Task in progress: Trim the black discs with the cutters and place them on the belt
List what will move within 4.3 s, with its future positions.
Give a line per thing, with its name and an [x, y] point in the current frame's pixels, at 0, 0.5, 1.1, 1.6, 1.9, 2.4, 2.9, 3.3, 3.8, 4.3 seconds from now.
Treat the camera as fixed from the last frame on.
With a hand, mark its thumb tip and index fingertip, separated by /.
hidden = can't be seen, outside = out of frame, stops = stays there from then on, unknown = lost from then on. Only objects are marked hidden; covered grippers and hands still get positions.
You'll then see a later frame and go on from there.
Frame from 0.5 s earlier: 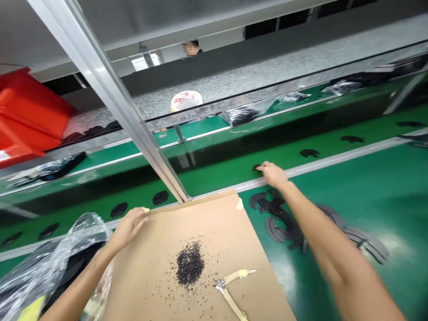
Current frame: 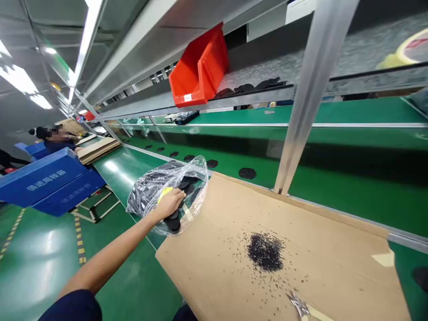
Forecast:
black disc: hidden [233, 202] [257, 272] [257, 279] [259, 284] [261, 275] [255, 270] [257, 272] [254, 266] [253, 269]
curved black plastic pieces: hidden hidden [270, 275] [266, 281] [268, 284] hidden hidden hidden hidden hidden
left hand: [185, 196]/[185, 200] [223, 197]/[227, 198] [248, 248]/[260, 254] [245, 253]/[245, 268] [247, 256]/[247, 272] [250, 257]/[258, 258] [256, 265]/[261, 259] [258, 268]/[262, 258] [256, 268]/[263, 257] [256, 274]/[264, 265]

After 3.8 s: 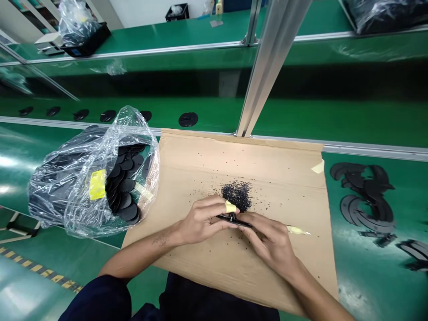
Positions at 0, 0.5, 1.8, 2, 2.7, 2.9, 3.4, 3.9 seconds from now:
yellow-handled cutters: [294, 230] [294, 230] [275, 240] [271, 227] [254, 219] [254, 222] [266, 223] [250, 234]
black disc: [234, 220] [235, 224] [227, 211] [229, 216] [233, 211] [233, 214] stops
left hand: [237, 222]/[242, 209] [239, 229]/[244, 218] [234, 209]/[235, 201] [236, 215]/[238, 206] [236, 222]/[237, 211] [236, 225]/[236, 214] [233, 220]/[237, 210] [223, 209]/[238, 206]
right hand: [242, 225]/[233, 216] [242, 227]/[232, 219] [271, 241]/[273, 219] [268, 232]/[261, 215] [252, 223]/[249, 209] [252, 225]/[248, 212] [249, 222]/[253, 209] [253, 227]/[242, 219]

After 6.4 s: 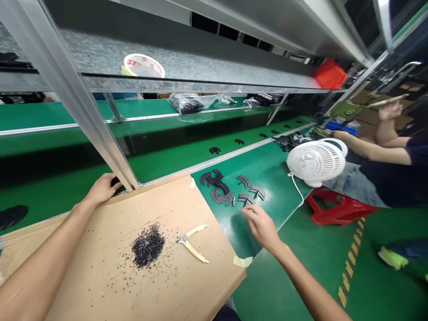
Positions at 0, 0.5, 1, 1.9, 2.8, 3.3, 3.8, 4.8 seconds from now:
black disc: [117, 185] [52, 191] stops
black disc: hidden hidden hidden [136, 250] [142, 250] [144, 251] [137, 264] [128, 285]
curved black plastic pieces: [215, 151] [215, 151] [176, 209] [172, 247] hidden hidden hidden hidden
left hand: [125, 178]/[122, 180] [3, 262]/[7, 270] outside [133, 250]/[133, 239] [139, 254]/[139, 238] [141, 257]/[140, 240] [137, 265]/[136, 245] [133, 269]/[139, 265]

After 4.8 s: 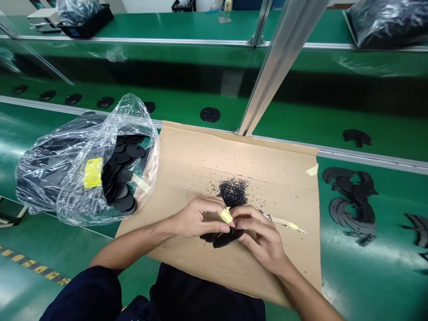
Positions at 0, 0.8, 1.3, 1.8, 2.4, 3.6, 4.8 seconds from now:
yellow-handled cutters: [281, 222] [275, 227] [251, 219] [263, 217] [261, 227] [248, 223] [279, 228]
black disc: [222, 236] [226, 207] [227, 210] [226, 210] [229, 215] [228, 224] [241, 117]
left hand: [233, 230]/[234, 228] [231, 211]/[235, 201] [232, 216]/[234, 206] [232, 217]/[234, 205] [222, 206]/[236, 204] [228, 215]/[234, 214] [241, 130]/[241, 130]
right hand: [237, 233]/[232, 228] [271, 230]/[275, 215] [250, 224]/[244, 207] [245, 217]/[249, 205] [255, 224]/[248, 208] [254, 216]/[245, 210] [356, 176]/[340, 170]

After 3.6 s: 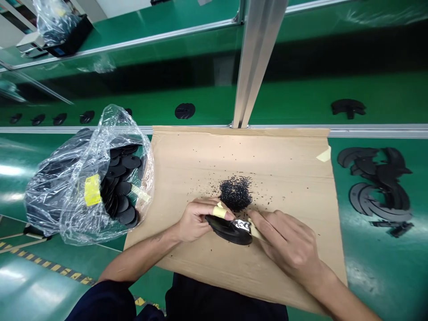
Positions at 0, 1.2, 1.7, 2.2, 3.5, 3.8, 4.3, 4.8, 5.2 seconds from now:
yellow-handled cutters: [250, 227] [286, 225] stops
black disc: [229, 230] [206, 110] stops
black disc: hidden hidden hidden [139, 143] [235, 216] [235, 218] [235, 228] [235, 239] [235, 234]
curved black plastic pieces: [348, 107] [348, 107] [336, 137] [321, 171] hidden hidden hidden hidden hidden
left hand: [227, 220]/[234, 219] [235, 122]/[235, 121] [122, 185]/[127, 189] [143, 144]/[149, 144] [229, 209]/[228, 201] [232, 212]/[230, 202] [236, 235]/[241, 213] [237, 241]/[240, 227] [239, 239]/[245, 223]
right hand: [258, 217]/[247, 213] [380, 155]/[359, 151] unknown

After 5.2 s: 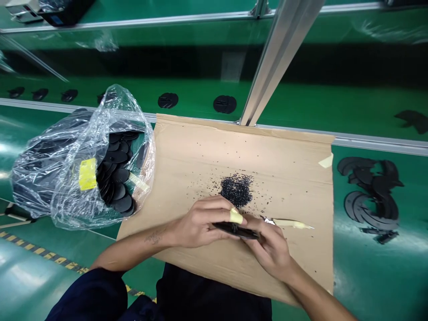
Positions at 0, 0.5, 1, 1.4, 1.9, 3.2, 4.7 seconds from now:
yellow-handled cutters: [281, 223] [281, 223] [281, 223] [270, 243] [256, 231] [265, 225] [276, 231]
black disc: [236, 231] [194, 260] hidden [234, 231] [237, 224] [238, 221] [306, 124]
right hand: [241, 229]/[233, 219] [268, 242]/[272, 212] [271, 241]/[278, 212] [271, 246]/[266, 220] [263, 237]/[253, 216] [269, 230]/[264, 208] [299, 249]/[301, 233]

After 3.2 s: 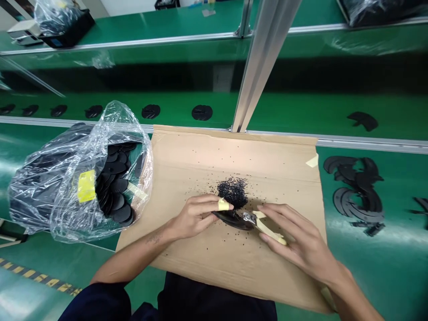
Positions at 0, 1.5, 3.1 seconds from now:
yellow-handled cutters: [261, 225] [273, 231] [273, 231]
black disc: [233, 219] [293, 128] [260, 106]
left hand: [220, 210]/[235, 205] [289, 131]/[290, 128] [142, 152]/[148, 155]
right hand: [265, 229]/[259, 208] [295, 247]/[296, 231] unknown

